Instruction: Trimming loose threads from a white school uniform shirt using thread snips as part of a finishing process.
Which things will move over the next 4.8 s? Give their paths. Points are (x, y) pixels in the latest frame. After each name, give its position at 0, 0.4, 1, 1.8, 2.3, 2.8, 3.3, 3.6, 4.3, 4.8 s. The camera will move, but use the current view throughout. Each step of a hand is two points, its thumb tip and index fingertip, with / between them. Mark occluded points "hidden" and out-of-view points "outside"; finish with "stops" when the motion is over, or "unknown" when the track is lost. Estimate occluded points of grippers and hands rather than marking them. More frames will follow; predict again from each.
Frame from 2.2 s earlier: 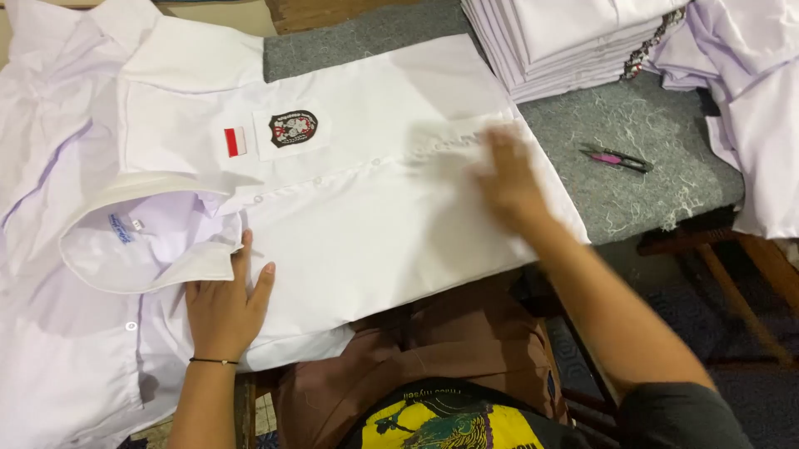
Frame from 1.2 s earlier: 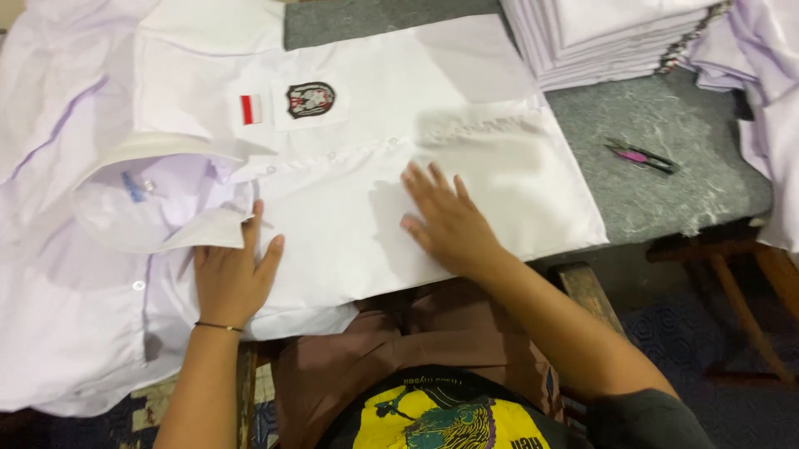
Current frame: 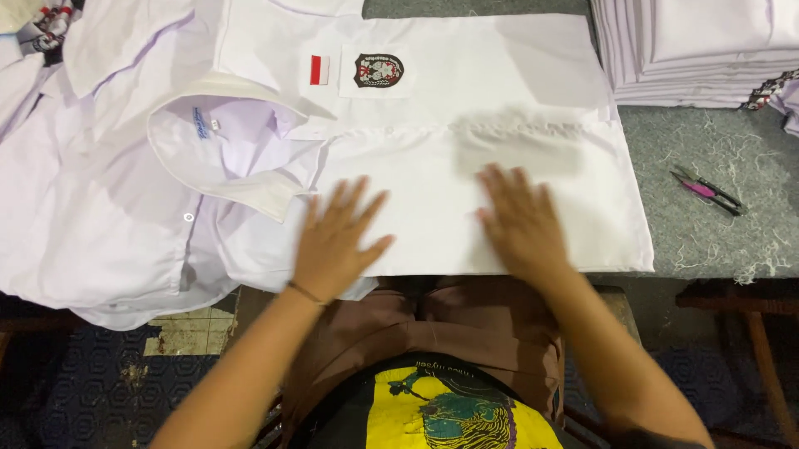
left hand: (389, 239)/(384, 193) (313, 235)/(299, 201) (457, 378)/(483, 340) (402, 280)/(407, 275) (402, 305)/(391, 305) (386, 235)/(383, 201) (356, 196)/(348, 159) (309, 194)/(297, 153) (316, 187)/(298, 152) (321, 187)/(299, 154)
right hand: (484, 213)/(480, 174) (564, 203)/(575, 172) (566, 203)/(576, 168) (561, 202)/(572, 170) (560, 203)/(572, 172) (505, 208)/(507, 172) (506, 180)/(511, 145) (592, 171)/(611, 141) (516, 185)/(533, 142) (523, 185)/(534, 149)

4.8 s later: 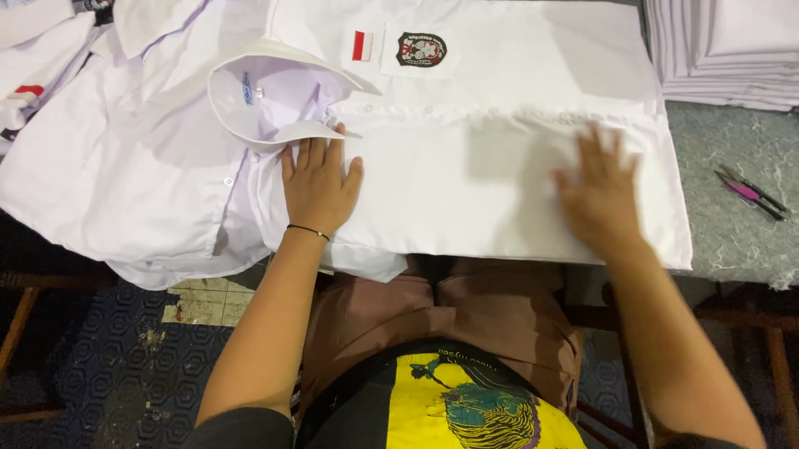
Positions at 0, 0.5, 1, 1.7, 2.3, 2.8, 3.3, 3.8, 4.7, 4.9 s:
left hand: (359, 160)/(339, 126) (360, 161)/(340, 128) (360, 162)/(340, 128) (355, 162)/(341, 126) (356, 160)/(340, 124) (360, 162)/(342, 125) (364, 162)/(344, 125) (364, 165)/(347, 125) (291, 211)/(300, 180) (310, 165)/(336, 140)
right hand: (561, 171)/(578, 135) (582, 184)/(607, 149) (485, 186)/(499, 143) (560, 177)/(594, 137) (624, 167)/(652, 132) (477, 177)/(488, 137) (636, 160)/(670, 138) (559, 182)/(581, 143) (564, 180)/(562, 146) (456, 138)/(450, 107)

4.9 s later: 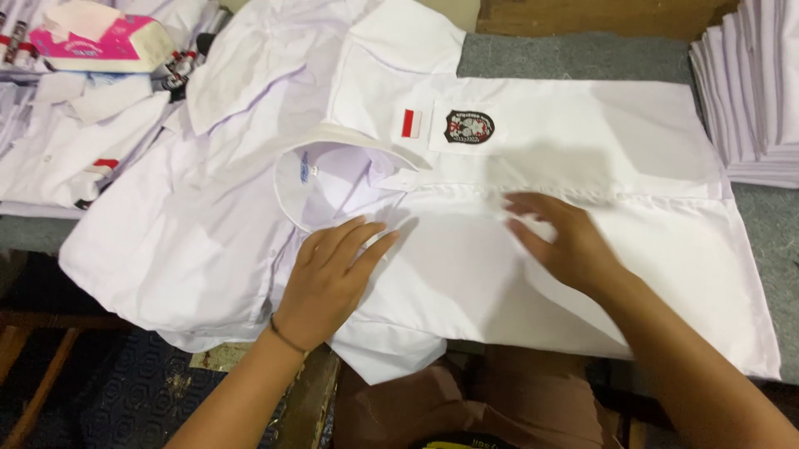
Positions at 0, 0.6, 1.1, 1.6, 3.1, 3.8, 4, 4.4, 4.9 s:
left hand: (364, 256)/(393, 235) (322, 191)/(325, 179) (312, 168)/(284, 153) (316, 159)/(288, 155) (324, 165)/(293, 163) (311, 150)/(304, 135) (361, 180)/(357, 171) (378, 187)/(378, 177) (384, 196)/(384, 186)
right hand: (510, 226)/(505, 196) (376, 158)/(370, 148) (367, 175)/(371, 147) (316, 271)/(296, 229) (331, 339)/(302, 286) (381, 172)/(397, 175) (371, 167)/(384, 146) (381, 164)/(389, 141) (380, 160)/(385, 141)

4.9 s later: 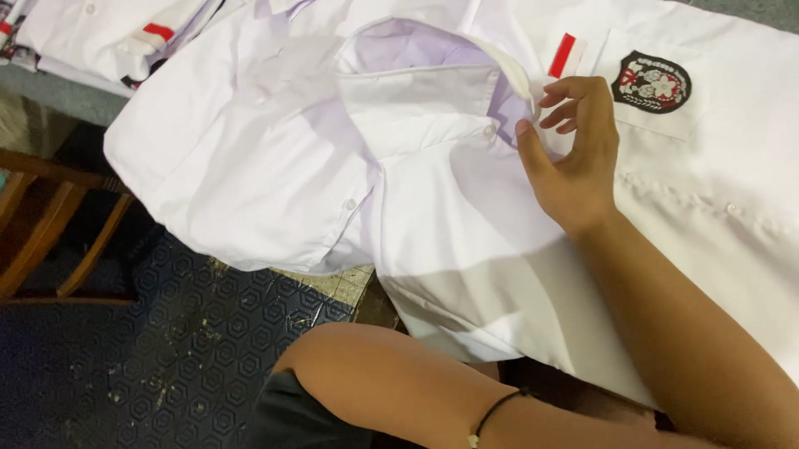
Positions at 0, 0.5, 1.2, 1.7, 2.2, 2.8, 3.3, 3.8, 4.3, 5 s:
white school uniform shirt with badge: (652, 190) (669, 191) (663, 190) (653, 187) (653, 189) (648, 190) (648, 192) (649, 191) (648, 190) (662, 197)
left hand: (574, 229)/(581, 213) (487, 100)/(502, 87) (454, 177)/(468, 140) (458, 152)/(453, 143) (467, 156)/(456, 155) (462, 160)/(457, 159) (457, 157)/(451, 162) (474, 150)/(454, 153) (468, 150)/(452, 152) (489, 142)/(482, 152)
right hand: (528, 125)/(548, 98) (527, 116)/(536, 86) (522, 134)/(528, 132) (509, 146)/(505, 139) (505, 149)/(492, 145) (504, 144)/(499, 139) (499, 145)/(503, 136) (495, 145)/(502, 137) (497, 142)/(506, 141) (513, 136)/(514, 139)

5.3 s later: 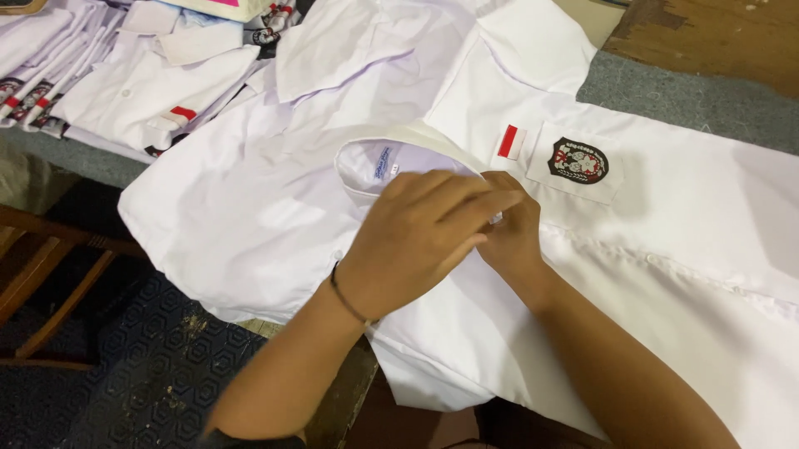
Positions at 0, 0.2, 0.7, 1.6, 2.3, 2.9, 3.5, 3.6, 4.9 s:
left hand: (483, 233)/(512, 198) (462, 206)/(517, 160) (453, 197)/(455, 189) (430, 200)/(449, 182) (434, 194)/(454, 185) (439, 194)/(458, 182) (445, 192)/(455, 186) (446, 191)/(456, 185) (455, 187)/(457, 196)
right hand: (486, 215)/(482, 209) (481, 204)/(474, 198) (471, 201)/(471, 205) (468, 199)/(468, 201) (474, 191)/(471, 189) (477, 191)/(470, 193) (477, 205)/(471, 204) (477, 205)/(471, 206) (468, 205)/(467, 199)

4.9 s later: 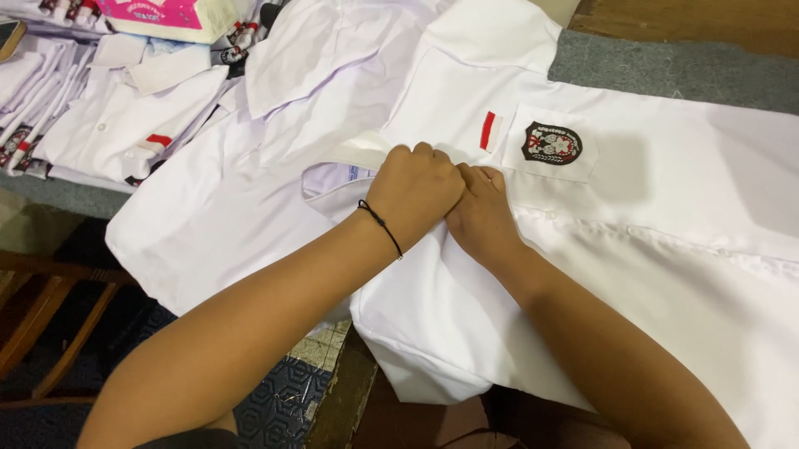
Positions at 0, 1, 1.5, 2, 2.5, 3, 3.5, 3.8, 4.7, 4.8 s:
left hand: (428, 180)/(431, 190) (414, 185)/(424, 180) (430, 184)/(421, 181) (419, 185)/(419, 190) (413, 187)/(416, 194) (413, 183)/(415, 195) (392, 178)/(393, 184) (370, 181)/(384, 189) (479, 213)/(497, 191) (463, 197)/(486, 170)
right hand: (446, 196)/(444, 191) (444, 190)/(443, 197) (440, 190)/(440, 189) (433, 190)/(434, 184) (435, 194)/(431, 186) (434, 195)/(430, 187) (433, 202)/(433, 180) (448, 210)/(446, 184) (507, 232)/(505, 225) (515, 224)/(519, 235)

